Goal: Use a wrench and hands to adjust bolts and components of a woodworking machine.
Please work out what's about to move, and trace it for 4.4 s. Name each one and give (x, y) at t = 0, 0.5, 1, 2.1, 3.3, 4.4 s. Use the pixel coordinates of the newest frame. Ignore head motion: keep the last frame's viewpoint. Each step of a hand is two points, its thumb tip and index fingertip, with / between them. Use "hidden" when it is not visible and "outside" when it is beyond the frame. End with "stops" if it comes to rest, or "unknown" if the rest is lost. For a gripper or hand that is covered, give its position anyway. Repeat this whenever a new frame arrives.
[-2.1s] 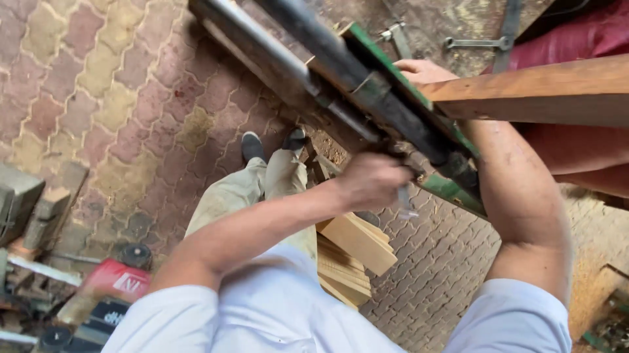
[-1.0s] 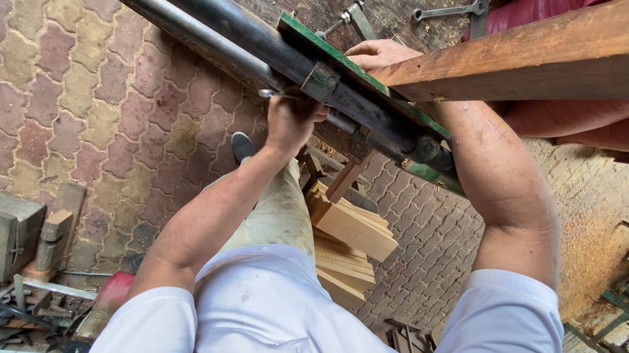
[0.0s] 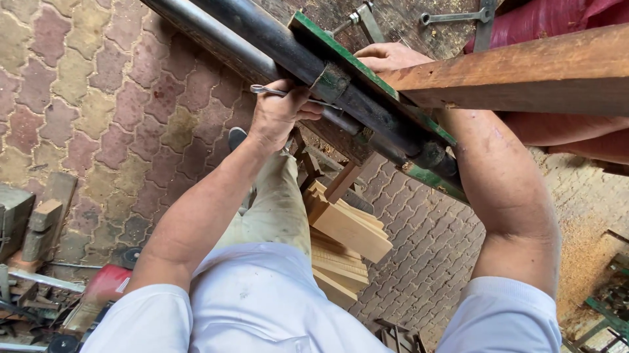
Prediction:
silver combination wrench: (280, 93) (313, 115) (373, 144) (274, 88) (372, 149) (365, 190)
left hand: (304, 90)/(311, 92) (345, 114)/(335, 104) (373, 148)/(361, 156) (314, 88)/(317, 84) (377, 150)/(380, 143) (357, 199)/(359, 202)
right hand: (359, 65)/(359, 59) (356, 67)/(355, 64) (365, 89)/(347, 65) (355, 65)/(357, 62) (428, 118)/(415, 95) (376, 145)/(404, 111)

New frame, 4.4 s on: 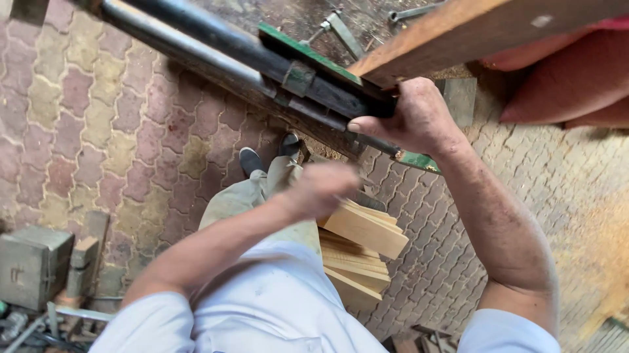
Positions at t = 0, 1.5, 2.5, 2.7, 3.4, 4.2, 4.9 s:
silver combination wrench: (354, 176) (366, 154) (258, 93) (256, 89) (282, 109) (322, 160) (254, 85)
left hand: (348, 187)/(349, 188) (369, 171)/(363, 169) (269, 76)/(277, 85) (267, 73)/(275, 84) (318, 111)/(318, 111) (338, 193)/(335, 190) (268, 74)/(268, 79)
right hand: (349, 130)/(371, 96) (352, 127)/(373, 94) (352, 133)/(370, 84) (352, 133)/(370, 82) (355, 129)/(374, 81) (352, 130)/(372, 92) (351, 133)/(370, 89)

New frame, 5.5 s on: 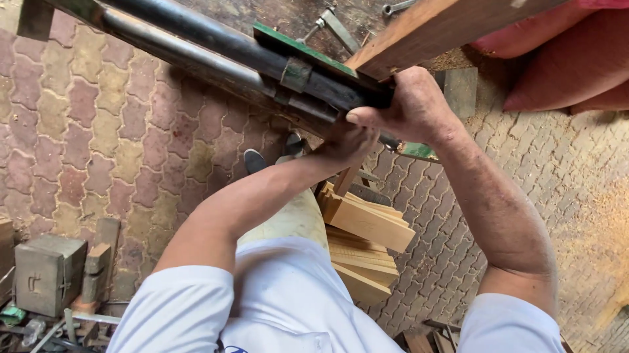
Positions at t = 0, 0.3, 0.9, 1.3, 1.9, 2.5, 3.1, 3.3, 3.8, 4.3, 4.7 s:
silver combination wrench: (327, 148) (365, 178) (257, 94) (259, 98) (262, 103) (289, 110) (365, 171) (302, 147) (249, 99) (328, 141) (321, 156)
left hand: (374, 130)/(371, 139) (372, 167)/(378, 166) (290, 89)/(295, 93) (357, 137)/(353, 131) (292, 105)/(296, 102) (316, 107)/(320, 111) (368, 181)/(359, 185) (317, 147)/(324, 146) (266, 94)/(266, 97) (329, 129)/(334, 129) (336, 154)/(334, 162)
right hand: (348, 123)/(363, 89) (346, 124)/(361, 85) (345, 124)/(360, 75) (343, 126)/(356, 84) (346, 126)/(363, 78) (346, 125)/(363, 76) (350, 120)/(363, 85) (349, 123)/(364, 77) (347, 123)/(361, 80) (350, 126)/(366, 79) (379, 118)/(397, 77)

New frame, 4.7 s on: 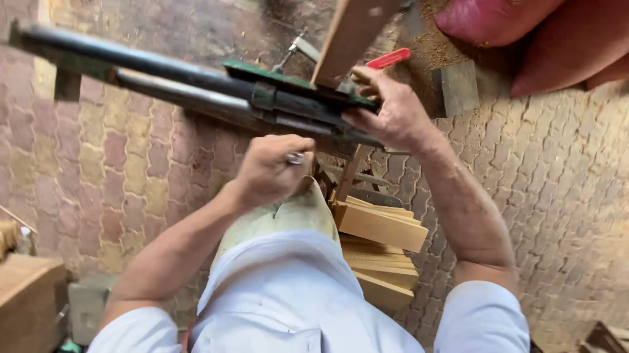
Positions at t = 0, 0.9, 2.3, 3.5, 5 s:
silver combination wrench: (295, 158) (324, 178) (290, 151) (276, 141) (417, 91)
green sliding carriage with rails, wooden fence and clamp: (270, 90) (297, 99) (285, 114) (287, 114) (261, 105)
left hand: (308, 155)/(307, 161) (265, 107)/(282, 78) (252, 122)/(274, 105) (254, 124)/(273, 106) (183, 115)/(203, 100)
right hand: (343, 117)/(358, 79) (320, 160)/(319, 159) (296, 133)/(298, 130) (291, 128)/(297, 124) (360, 79)/(374, 78)

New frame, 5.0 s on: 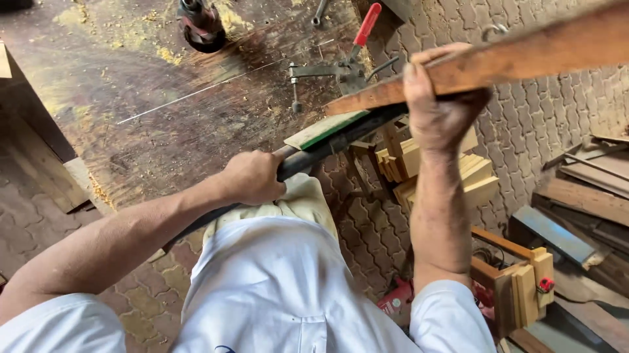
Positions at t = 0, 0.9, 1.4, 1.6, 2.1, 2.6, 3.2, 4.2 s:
silver combination wrench: (472, 44) (511, 18) (435, 196) (384, 234) (359, 218) (411, 216) (377, 170) hidden
green sliding carriage with rails, wooden fence and clamp: (319, 137) (311, 110) (317, 128) (310, 140) (294, 139) (295, 132) (304, 132) (308, 133)
left hand: (279, 189)/(277, 168) (281, 173)/(290, 167) (292, 188)/(296, 180) (289, 193)/(294, 183) (287, 191)/(282, 176) (289, 189)/(282, 175) (317, 99)/(308, 95) (283, 172)/(272, 169)
right hand: (416, 67)/(428, 58) (437, 49)/(476, 15) (446, 192)/(452, 183) (424, 219)/(406, 213) (391, 204)/(371, 203) (388, 213)/(379, 209) (359, 182)/(367, 175) (346, 157)/(355, 152)

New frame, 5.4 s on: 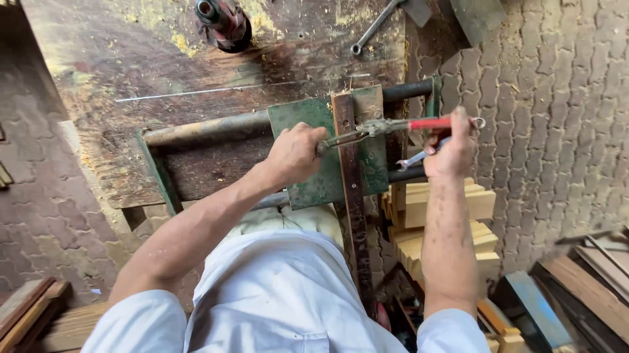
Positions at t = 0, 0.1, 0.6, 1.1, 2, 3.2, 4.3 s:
silver combination wrench: (432, 149) (481, 142) (437, 206) (374, 289) (307, 185) (281, 188) (287, 120)
green sliding carriage with rails, wooden fence and clamp: (314, 152) (319, 153) (322, 168) (306, 166) (300, 152) (305, 140) (312, 142)
left hand: (317, 150)/(321, 144) (350, 149)/(347, 145) (363, 156)/(375, 128) unknown
right hand: (461, 110)/(451, 122) (464, 121)/(463, 124) (416, 192)/(424, 182) (359, 270)/(366, 261) (300, 135)/(302, 127) (340, 178)/(340, 163) (428, 99)/(431, 96)

